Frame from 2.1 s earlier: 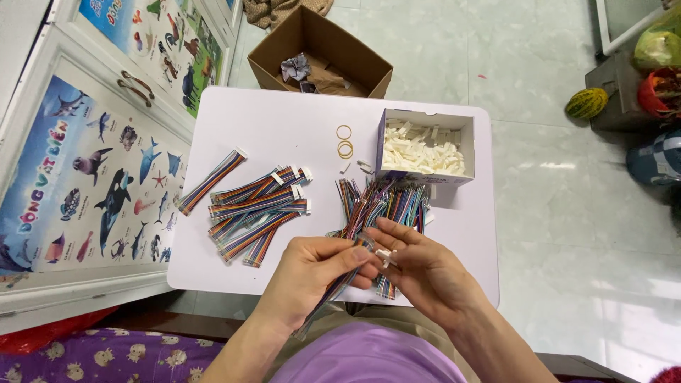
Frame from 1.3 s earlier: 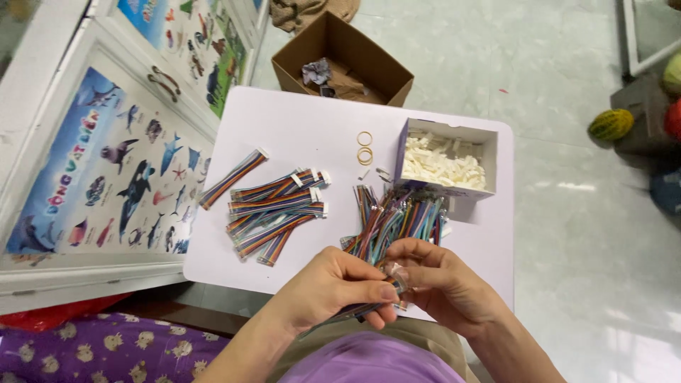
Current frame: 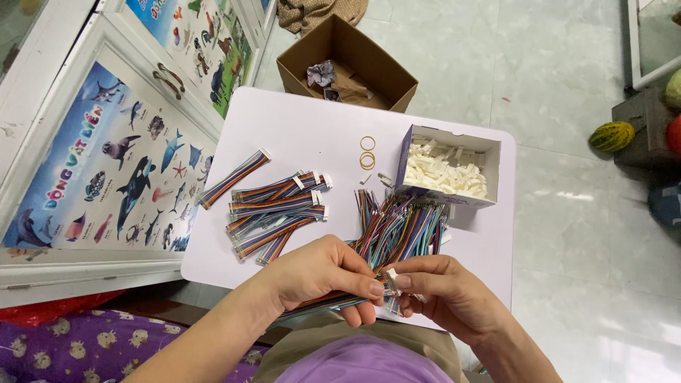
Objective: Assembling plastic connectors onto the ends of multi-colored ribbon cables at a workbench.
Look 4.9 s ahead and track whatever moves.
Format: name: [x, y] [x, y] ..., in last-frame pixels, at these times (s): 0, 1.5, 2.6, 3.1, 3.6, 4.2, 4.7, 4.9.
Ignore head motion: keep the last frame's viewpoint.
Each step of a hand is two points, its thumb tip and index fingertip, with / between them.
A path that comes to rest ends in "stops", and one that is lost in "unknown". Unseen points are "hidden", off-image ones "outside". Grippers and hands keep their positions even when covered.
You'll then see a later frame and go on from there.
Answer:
rainbow ribbon cable: [328, 303] [332, 314] [342, 276] [297, 225] [290, 224] stops
small white plastic connector: [392, 278] [385, 274] [391, 263] [336, 204] hidden hidden hidden hidden
rainbow ribbon cable: hidden hidden hidden hidden hidden [377, 223] [373, 223] [356, 243]
left hand: [377, 287]/[377, 300] [383, 289]/[379, 297] [377, 278]/[359, 284] [335, 213]/[332, 216] [345, 275]/[338, 274] [389, 263]/[383, 264] [385, 245]/[395, 255] [346, 190]/[363, 200]
right hand: [406, 277]/[390, 274] [392, 280]/[388, 278] [398, 263]/[393, 260] [411, 241]/[398, 235] [379, 272]/[371, 281] [393, 276]/[390, 293] [388, 279]/[385, 297] [382, 298]/[372, 308]

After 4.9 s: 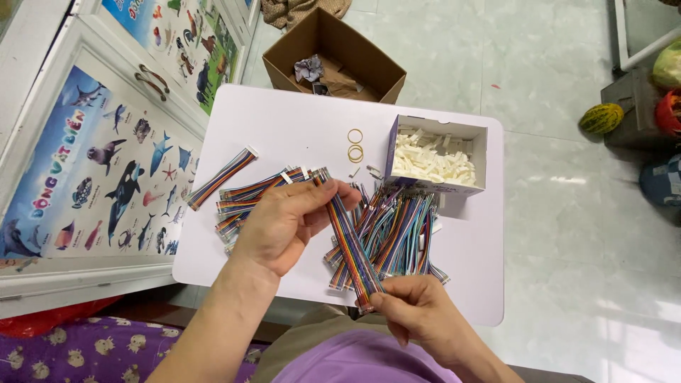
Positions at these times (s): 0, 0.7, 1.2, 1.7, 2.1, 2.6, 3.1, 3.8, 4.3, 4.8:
rainbow ribbon cable: [347, 240] [357, 300] [358, 300] [342, 303] [346, 291] [343, 294] [322, 298] [337, 320] [326, 310] [324, 305]
small white plastic connector: hidden hidden hidden hidden hidden hidden [404, 255] [377, 280] [387, 281] [387, 278]
left hand: [334, 188]/[352, 197] [388, 258]/[397, 265] [387, 258]/[397, 268] [381, 251]/[391, 270] [385, 248]/[394, 261] [387, 255]/[394, 274] [354, 262]/[361, 275] [381, 302]/[386, 316] [373, 293]/[372, 311] [373, 292]/[371, 305]
right hand: [377, 294]/[367, 305] [401, 233]/[380, 247] [384, 242]/[373, 241] [397, 236]/[377, 243] [404, 231]/[381, 237] [397, 237]/[374, 237] [413, 256]/[409, 217] [390, 281]/[374, 263] [400, 282]/[386, 278] [398, 277]/[385, 275]

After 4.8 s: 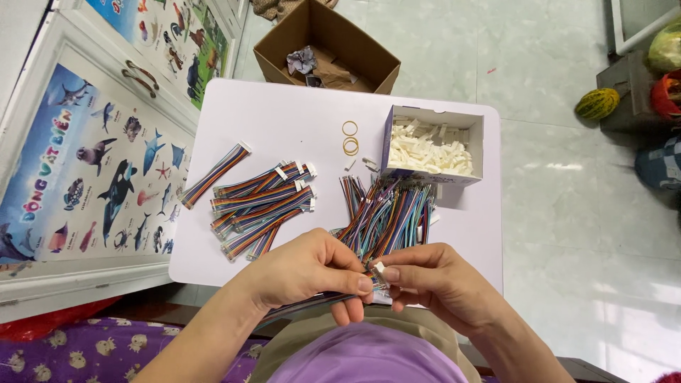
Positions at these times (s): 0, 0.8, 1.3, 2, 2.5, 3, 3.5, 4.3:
rainbow ribbon cable: [317, 300] [316, 299] [316, 301] [316, 291] [313, 272] [319, 279] [316, 258] [315, 262]
small white plastic connector: [380, 270] [381, 275] [374, 267] [372, 264] [375, 249] [374, 251] [377, 244] [373, 244]
left hand: [366, 285]/[364, 298] [368, 283]/[364, 297] [367, 275]/[365, 289] [366, 275]/[360, 292] [365, 265]/[350, 280] [367, 265]/[361, 282] [362, 263]/[360, 251] [363, 264]/[359, 251]
right hand: [391, 269]/[378, 268] [389, 275]/[378, 275] [378, 265]/[374, 267] [373, 269]/[371, 269] [383, 252]/[378, 249] [380, 254]/[376, 252] [387, 242]/[380, 242] [381, 242]/[373, 243]

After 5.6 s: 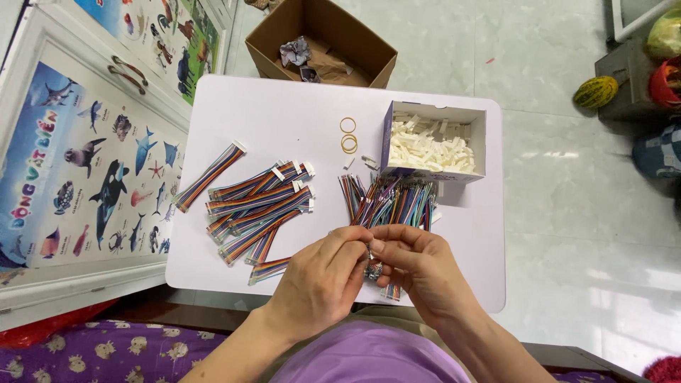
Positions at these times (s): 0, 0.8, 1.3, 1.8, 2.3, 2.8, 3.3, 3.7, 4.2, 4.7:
rainbow ribbon cable: [310, 261] [261, 209] stops
small white plastic connector: [370, 251] [310, 203] hidden hidden hidden hidden hidden hidden hidden hidden
rainbow ribbon cable: hidden hidden hidden [389, 225] [351, 189] [354, 187] [382, 193] [361, 211] [364, 290] [362, 304]
handful of white plastic connectors: hidden hidden hidden hidden [433, 151] [440, 145] [403, 261] [407, 266] [423, 253] [424, 259]
left hand: [363, 263]/[362, 250] [306, 214]/[300, 203] [351, 261]/[342, 252] [372, 242]/[371, 233] [310, 198]/[319, 196] [298, 195]/[308, 194] [369, 240]/[366, 207] [375, 243]/[385, 244] [388, 248]/[398, 255] [389, 260]/[398, 270]
right hand: [380, 243]/[371, 236] [396, 143]/[401, 138] [396, 146]/[404, 148] [414, 121]/[413, 130] [429, 132]/[421, 122] [451, 119]/[442, 113] [377, 240]/[378, 257] [373, 270]/[374, 282] [411, 212]/[387, 231] [402, 218]/[400, 247]

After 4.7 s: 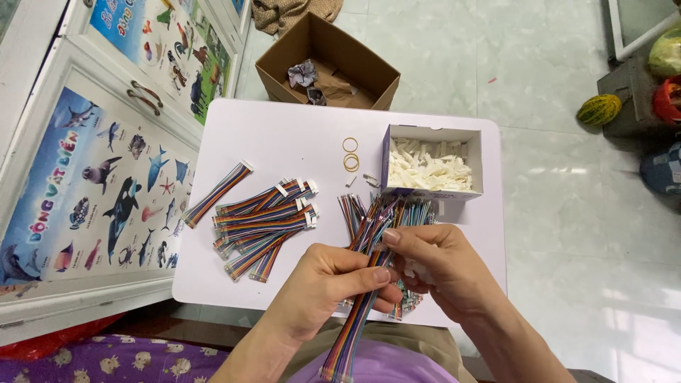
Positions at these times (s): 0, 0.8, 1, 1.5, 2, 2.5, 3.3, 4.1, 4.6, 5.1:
rainbow ribbon cable: [358, 314] [347, 324] [335, 322] [341, 320] [331, 306] [318, 304] [316, 298] [312, 309] [313, 301] [321, 293]
handful of white plastic connectors: [417, 270] [410, 280] [408, 282] [413, 300] [415, 298] [422, 284] [418, 273] [407, 275] [407, 268] [411, 269]
left hand: [383, 271]/[393, 281] [381, 273]/[390, 288] [369, 263]/[379, 273] [374, 286]/[386, 291] [373, 284]/[382, 289] [365, 285]/[364, 298] [366, 285]/[360, 297] [367, 286]/[365, 296] [363, 279]/[358, 299] [364, 279]/[353, 292]
right hand: [396, 231]/[394, 259] [385, 250]/[375, 261] [393, 240]/[377, 267] [392, 266]/[380, 261] [394, 278]/[379, 267] [395, 271]/[383, 269] [386, 272]/[378, 270] [377, 277]/[372, 274] [375, 274]/[372, 274] [382, 260]/[377, 258]

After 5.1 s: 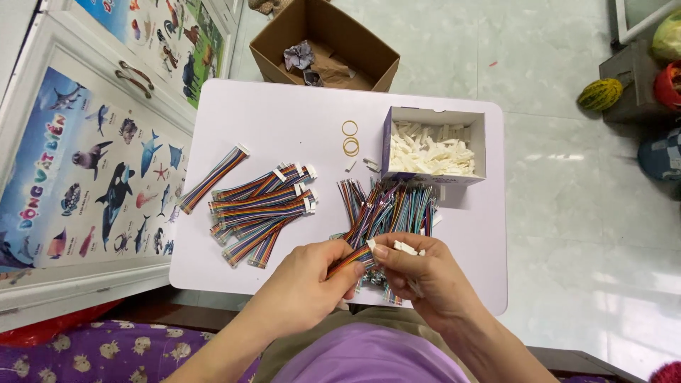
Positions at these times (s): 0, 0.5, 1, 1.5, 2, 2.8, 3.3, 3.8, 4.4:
rainbow ribbon cable: [317, 283] [313, 282] [309, 282] [303, 285] [302, 281] [253, 202] stops
handful of white plastic connectors: [410, 257] [404, 251] [411, 252] [403, 253] [402, 253] [447, 245] [420, 293] hidden hidden
small white plastic connector: [372, 248] [364, 243] [371, 258] [363, 255] [361, 255] [291, 176] stops
rainbow ribbon cable: hidden hidden hidden hidden hidden hidden [394, 221] [357, 239] [356, 303]
left hand: [362, 268]/[350, 281] [357, 259]/[348, 254] [357, 255]/[357, 263] [355, 253]/[351, 255] [353, 253]/[351, 257] [384, 270]/[382, 251] [375, 262]/[373, 242] [362, 231]/[374, 235] [386, 259]/[396, 267]
right hand: [380, 248]/[375, 247] [374, 249]/[363, 236] [376, 251]/[370, 251] [372, 251]/[365, 255] [370, 250]/[364, 254] [443, 208]/[422, 209] [394, 260]/[397, 282] [368, 306]/[370, 315] [390, 227]/[380, 247]

